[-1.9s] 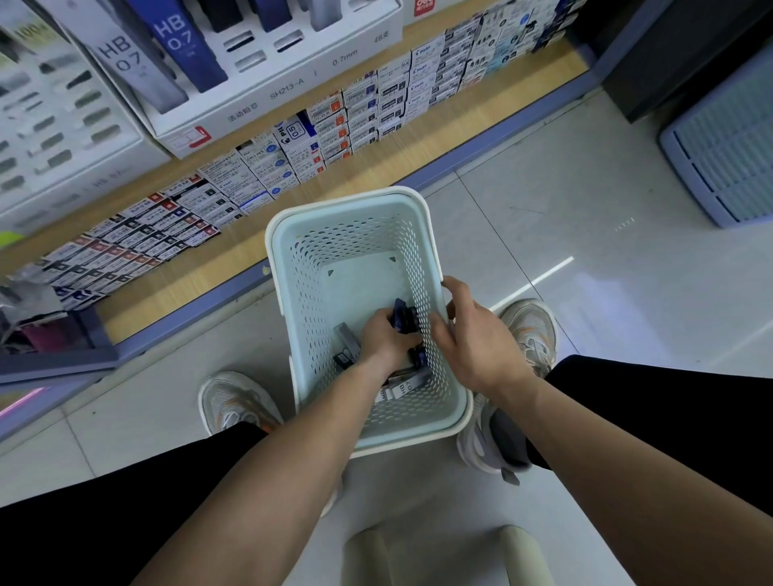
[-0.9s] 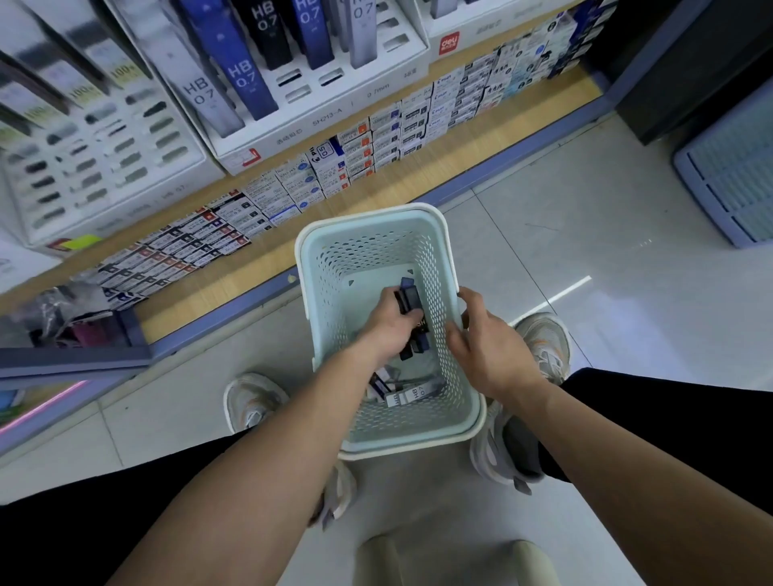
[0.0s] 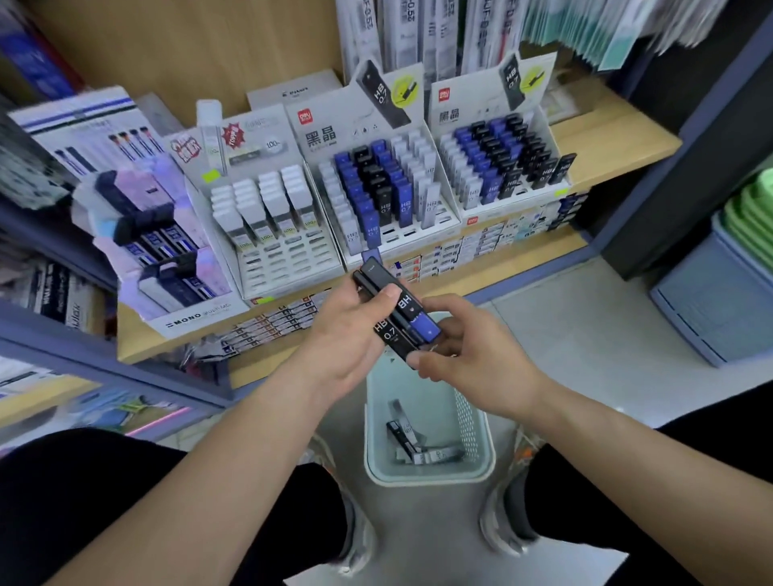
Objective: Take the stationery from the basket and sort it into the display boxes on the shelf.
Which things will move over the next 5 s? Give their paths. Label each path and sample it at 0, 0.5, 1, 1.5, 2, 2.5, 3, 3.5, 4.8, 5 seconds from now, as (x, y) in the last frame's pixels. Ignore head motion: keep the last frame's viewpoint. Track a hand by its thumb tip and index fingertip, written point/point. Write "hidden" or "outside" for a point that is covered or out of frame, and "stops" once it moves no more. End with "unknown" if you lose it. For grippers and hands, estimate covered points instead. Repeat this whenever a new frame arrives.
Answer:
bunch of black and blue lead cases: (395, 306) (383, 305) (389, 295) (399, 261) (456, 205) (469, 192) (463, 193) (453, 191) (454, 183) (451, 180)
black lead case: (393, 335) (438, 317) (438, 309) (463, 256) (578, 158) (565, 150) (546, 169) stops
black lead case: hidden hidden hidden (409, 253) (466, 203) (477, 192) (475, 190) (473, 185) (559, 141) (557, 146)
left hand: (395, 294)/(398, 281) (387, 292)/(391, 279) (395, 282)/(398, 270) (408, 246)/(414, 228) (466, 201)/(467, 180) (473, 193)/(478, 172) (471, 192)/(478, 170) (465, 185)/(465, 169) stops
right hand: (409, 359)/(414, 310) (456, 321)/(450, 306) (443, 314)/(436, 313) (460, 245)/(469, 221) (589, 140)/(600, 133) (574, 142)/(570, 136) (566, 139)/(557, 136) (479, 151)/(472, 142) (575, 129)/(569, 125) (571, 135)/(564, 132)

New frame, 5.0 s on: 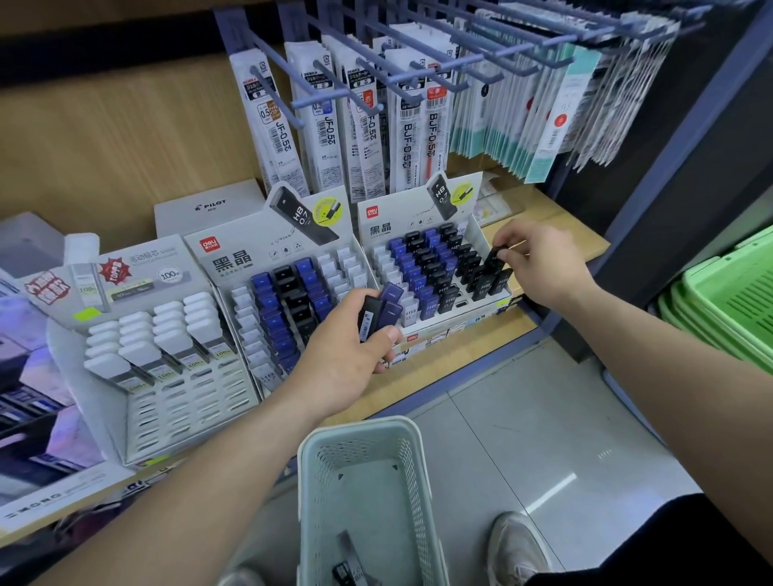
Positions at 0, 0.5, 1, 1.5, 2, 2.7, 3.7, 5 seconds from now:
bunch of black and blue lead cases: (379, 317) (370, 315) (370, 315) (361, 322) (307, 303) (290, 294) (358, 298) (346, 308)
blue lead case: (389, 314) (380, 312) (379, 305) (379, 307) (381, 281) (375, 305) (479, 266) (462, 267)
blue lead case: hidden hidden hidden hidden (364, 294) (349, 307) (395, 328) (385, 338)
left hand: (394, 322)/(392, 299) (385, 320)/(382, 300) (384, 315)/(384, 294) (374, 318)/(375, 300) (328, 293)/(328, 279) (315, 282)/(317, 267) (380, 291)/(387, 279) (372, 304)/(375, 292)
right hand: (505, 252)/(497, 250) (506, 251)/(493, 250) (466, 242)/(454, 234) (391, 293)/(385, 283) (400, 283)/(395, 268) (384, 308)/(352, 278) (475, 261)/(484, 235) (465, 266)/(463, 259)

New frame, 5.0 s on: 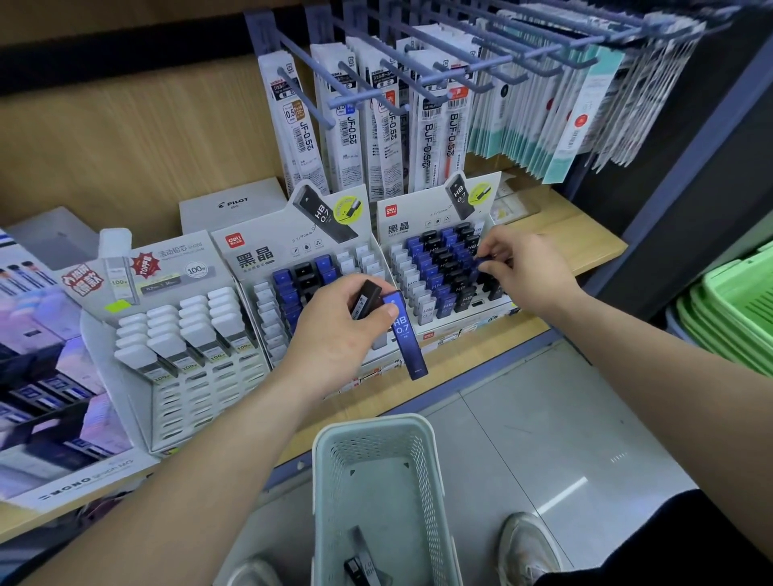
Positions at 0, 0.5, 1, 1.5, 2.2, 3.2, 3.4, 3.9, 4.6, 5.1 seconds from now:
blue lead case: (405, 335) (405, 333) (411, 332) (403, 329) (357, 329) (357, 340) stops
black lead case: hidden hidden hidden (328, 325) (263, 363) (299, 341) (324, 323) (307, 340) (341, 328) (339, 331)
left hand: (393, 301)/(396, 289) (391, 299)/(391, 286) (395, 295)/(394, 286) (325, 325)/(351, 304) (259, 361)/(264, 351) (299, 358)/(301, 343) (290, 339)/(291, 334) (297, 355)/(289, 331) (265, 387)/(265, 356) (269, 403)/(266, 367)
right hand: (483, 265)/(481, 258) (478, 269)/(472, 267) (412, 312)/(399, 271) (406, 317)/(406, 280) (357, 324)/(358, 312) (299, 336)/(293, 333) (326, 330)/(327, 324) (304, 318)/(296, 306) (336, 325)/(326, 320) (332, 331)/(323, 323)

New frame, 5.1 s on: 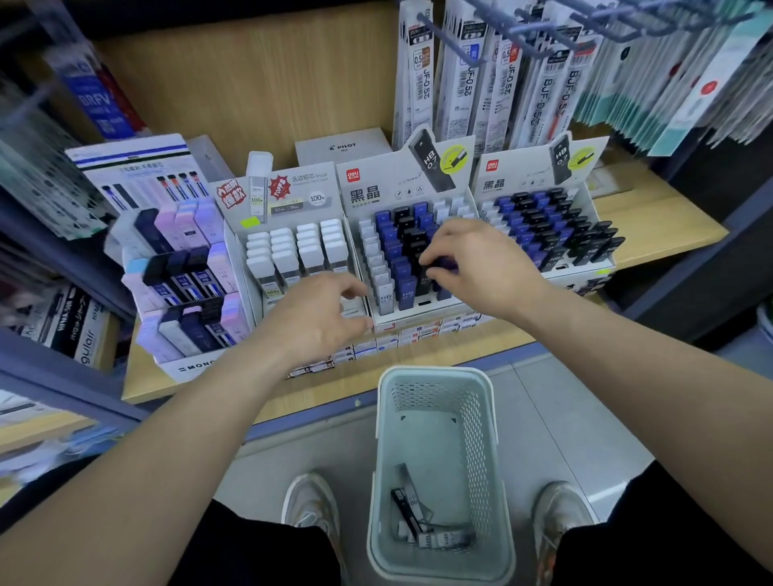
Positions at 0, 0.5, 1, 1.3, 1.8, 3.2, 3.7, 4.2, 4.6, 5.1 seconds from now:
light blue plastic basket: (438, 474) (438, 474) (439, 462) (446, 447) (452, 449) (460, 448) (462, 449) (465, 450) (460, 454) (460, 470)
bunch of grey, white and black lead cases: (420, 522) (420, 522) (420, 522) (405, 495) (405, 491) (418, 501) (416, 500) (416, 500) (423, 481) (456, 429)
left hand: (371, 320)/(367, 291) (381, 481)/(374, 440) (384, 512)/(375, 496) (378, 483)/(380, 455) (381, 484)/(385, 457) (396, 488)/(394, 464) (396, 489)/(397, 468) (396, 488)/(395, 465) (392, 483)/(392, 463) (438, 468)/(429, 447)
right hand: (431, 266)/(422, 259) (475, 459)/(474, 442) (409, 496)/(425, 473) (387, 497)/(412, 476) (395, 481)/(403, 478) (433, 527)/(425, 492) (419, 520)/(427, 512) (411, 519)/(423, 508) (406, 491)/(422, 498) (440, 391)/(438, 408)

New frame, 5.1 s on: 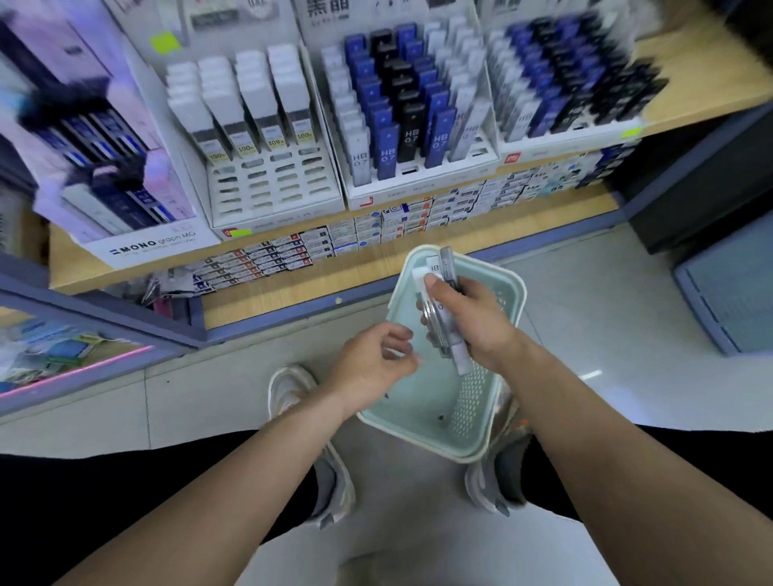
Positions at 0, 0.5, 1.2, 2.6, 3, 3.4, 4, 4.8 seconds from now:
bunch of grey, white and black lead cases: (442, 309) (463, 293) (459, 300) (429, 309) (411, 315) (405, 315) (402, 312) (407, 288)
translucent grey lead case: hidden hidden hidden hidden hidden hidden (426, 304) (463, 251)
left hand: (421, 356)/(412, 337) (453, 339)/(441, 321) (465, 350)/(442, 307) (429, 294)/(428, 297) (413, 296)/(413, 301) (418, 295)/(410, 295) (430, 297)/(412, 290) (443, 271)/(429, 262)
right hand: (425, 277)/(422, 296) (466, 247)/(441, 270) (462, 259)/(448, 268) (441, 284)/(421, 290) (422, 316)/(403, 301) (417, 317)/(412, 299) (425, 316)/(421, 304) (449, 262)/(437, 279)

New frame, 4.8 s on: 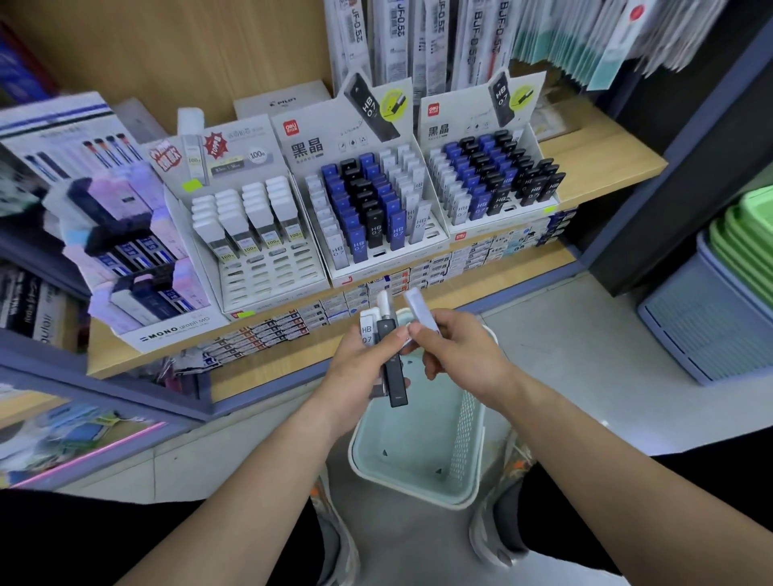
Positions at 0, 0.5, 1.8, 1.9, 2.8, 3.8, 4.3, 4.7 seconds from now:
bunch of grey, white and black lead cases: (383, 348) (384, 331) (344, 243) (343, 242) (342, 242) (344, 237) (400, 214) (451, 190)
translucent grey lead case: (423, 314) (423, 295) (432, 187) (431, 187) (423, 187) hidden hidden hidden
translucent grey lead case: hidden hidden (361, 209) (359, 209) (358, 208) (393, 191) (505, 154) (547, 120)
left hand: (409, 332)/(400, 325) (417, 333)/(407, 311) (373, 249)/(360, 222) (371, 247)/(359, 219) (371, 247)/(357, 218) (377, 238)/(363, 212) (432, 217)/(419, 196) (480, 199)/(468, 179)
right hand: (412, 324)/(406, 338) (409, 308)/(411, 322) (443, 178)/(439, 171) (442, 177)/(436, 169) (421, 166)/(417, 163) (406, 172)/(398, 166) (524, 131)/(519, 123) (564, 103)/(565, 99)

